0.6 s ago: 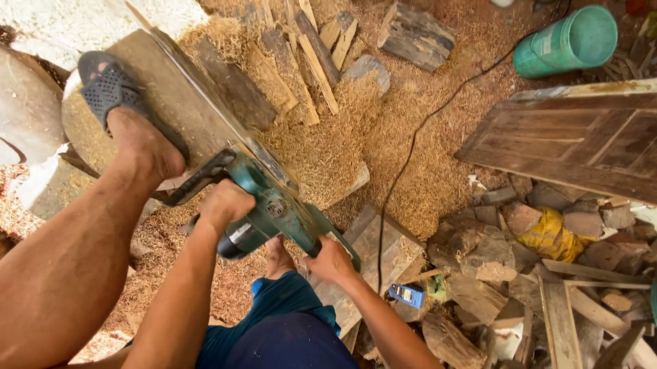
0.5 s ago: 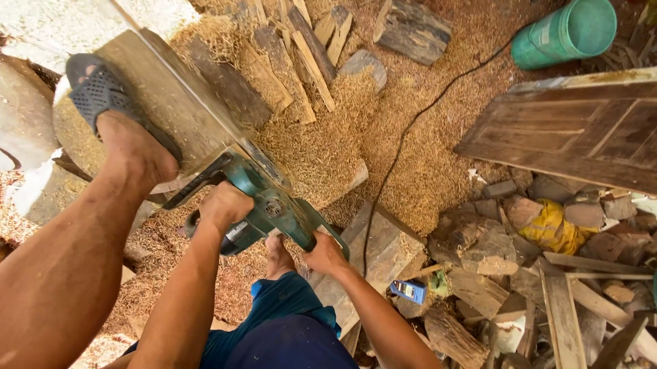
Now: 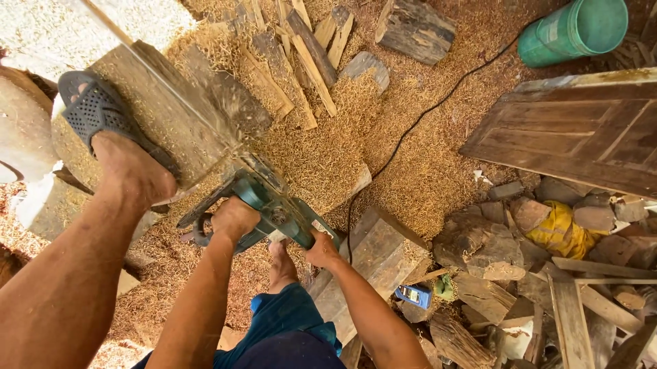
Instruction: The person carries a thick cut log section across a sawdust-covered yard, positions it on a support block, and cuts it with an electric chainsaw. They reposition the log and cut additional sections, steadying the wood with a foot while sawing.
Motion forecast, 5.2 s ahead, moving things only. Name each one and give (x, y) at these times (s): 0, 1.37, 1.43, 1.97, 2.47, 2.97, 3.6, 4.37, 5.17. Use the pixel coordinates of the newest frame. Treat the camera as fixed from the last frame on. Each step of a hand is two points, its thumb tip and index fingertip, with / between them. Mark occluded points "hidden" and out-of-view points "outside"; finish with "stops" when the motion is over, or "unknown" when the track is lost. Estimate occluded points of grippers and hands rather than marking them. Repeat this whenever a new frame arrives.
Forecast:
green electric chainsaw: (269, 208) (269, 206) (270, 208) (272, 207) (301, 180) (296, 191) stops
thick squared log section: (159, 113) (159, 113) (159, 113) (159, 113) (159, 113) (159, 113) (145, 114) (115, 138) (99, 168)
left hand: (255, 215)/(247, 218) (249, 210)/(248, 214) (250, 209)/(246, 211) (252, 210)/(248, 216) (293, 194)/(295, 197) (304, 203)/(296, 195) (208, 116)/(128, 122) (153, 176)/(66, 155) (66, 216)/(102, 226)
right hand: (302, 249)/(304, 234) (302, 265)/(310, 251) (305, 261)/(310, 250) (304, 250)/(311, 238) (340, 331)/(352, 317) (342, 338)/(346, 330) (373, 315)/(378, 313) (355, 310)/(360, 307) (89, 98)/(122, 93)

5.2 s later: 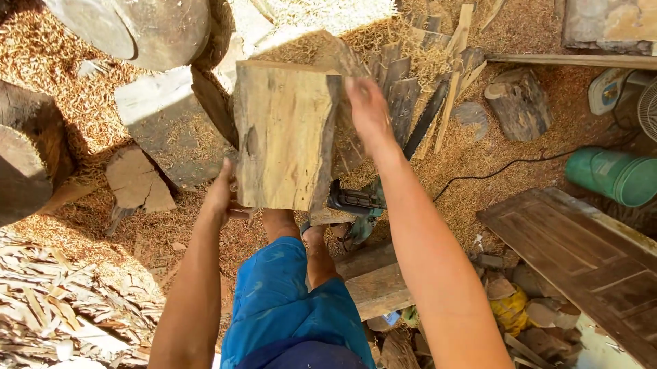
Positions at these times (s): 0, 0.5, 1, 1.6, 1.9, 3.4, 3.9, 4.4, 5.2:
green electric chainsaw: (368, 200) (368, 200) (368, 200) (368, 200) (368, 200) (368, 200) (371, 211) (382, 256) (384, 257)
thick squared log section: (287, 135) (303, 172) (303, 232) (309, 200) (346, 138) (366, 157) stops
left hand: (223, 158)/(228, 171) (243, 194)/(258, 202) (251, 211)/(253, 209) (255, 143)/(242, 153) (353, 92)/(324, 60) (369, 252)/(359, 227) (379, 221)/(359, 200) (388, 259)/(372, 267) (406, 265)/(369, 264)
right hand: (346, 84)/(354, 81) (358, 171)/(358, 154) (348, 268)/(363, 230) (379, 202)/(379, 193) (347, 211)/(333, 201) (329, 361)/(327, 357) unknown

